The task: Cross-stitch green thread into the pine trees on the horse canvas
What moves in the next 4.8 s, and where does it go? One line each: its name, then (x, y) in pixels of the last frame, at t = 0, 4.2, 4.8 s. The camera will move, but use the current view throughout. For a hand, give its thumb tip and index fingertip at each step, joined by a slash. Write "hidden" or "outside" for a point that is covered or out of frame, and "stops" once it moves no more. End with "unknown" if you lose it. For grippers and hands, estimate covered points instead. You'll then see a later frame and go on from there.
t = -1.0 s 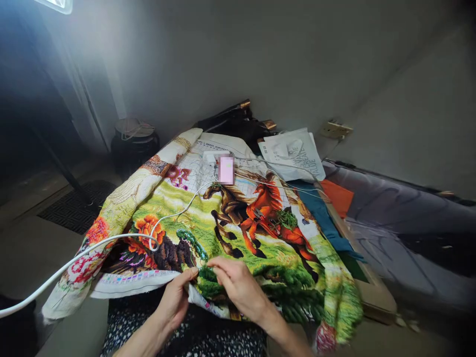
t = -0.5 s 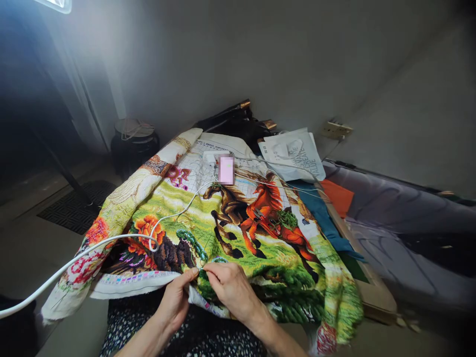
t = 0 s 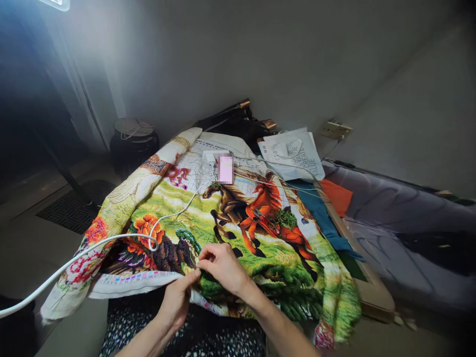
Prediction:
needle with green thread: (198, 266) hidden (220, 268)
right hand: (200, 262)/(199, 264) (181, 324)/(175, 322) (239, 249)/(233, 259)

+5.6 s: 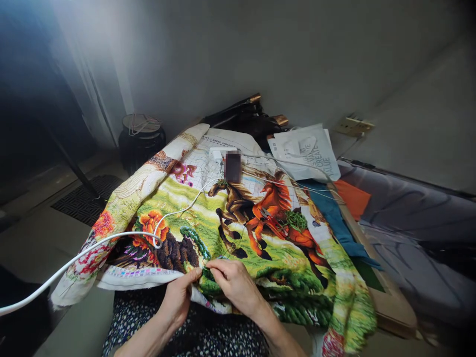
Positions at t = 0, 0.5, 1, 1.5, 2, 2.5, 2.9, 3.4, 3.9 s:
needle with green thread: (205, 266) (204, 266) (203, 263) (203, 262) (201, 262) (201, 263) (200, 262) (223, 301) (219, 272)
right hand: (213, 267)/(202, 267) (211, 271)/(203, 271) (209, 256)/(207, 264) (208, 255)/(203, 265) (208, 256)/(203, 264) (207, 253)/(203, 263) (207, 261)/(203, 266) (220, 323)/(217, 331) (229, 282)/(224, 288)

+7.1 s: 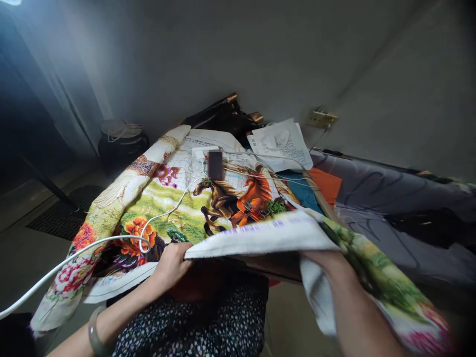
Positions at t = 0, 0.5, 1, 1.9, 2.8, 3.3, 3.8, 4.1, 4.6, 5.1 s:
horse-pattern cross-stitch canvas: (212, 220) (204, 213) stops
needle with green thread: hidden (247, 240) (191, 267) (187, 259) (185, 258) stops
left hand: (192, 259)/(191, 260) (195, 239)/(193, 239) (196, 241)/(191, 243) (197, 247)/(197, 246) (196, 247)/(194, 246) stops

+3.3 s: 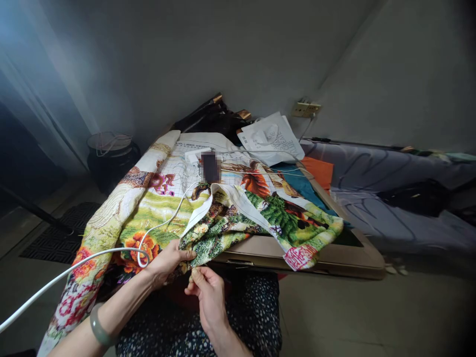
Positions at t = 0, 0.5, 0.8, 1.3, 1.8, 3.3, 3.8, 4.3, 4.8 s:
right hand: (193, 268)/(192, 273) (194, 266)/(193, 272) (195, 265)/(192, 271) (195, 265)/(194, 272) (196, 264)/(195, 271) (196, 261)/(194, 267) (194, 266)/(193, 268) (194, 265)/(194, 266) (198, 260)/(199, 264)

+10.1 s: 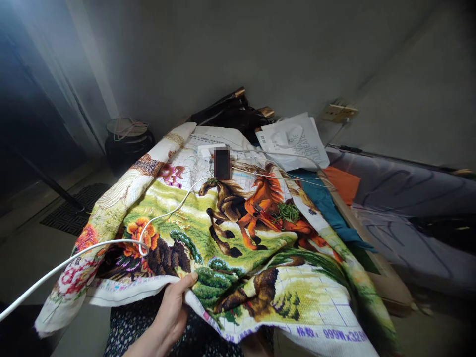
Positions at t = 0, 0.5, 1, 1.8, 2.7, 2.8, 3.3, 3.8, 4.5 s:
needle with green thread: hidden hidden hidden (212, 266) (202, 270) stops

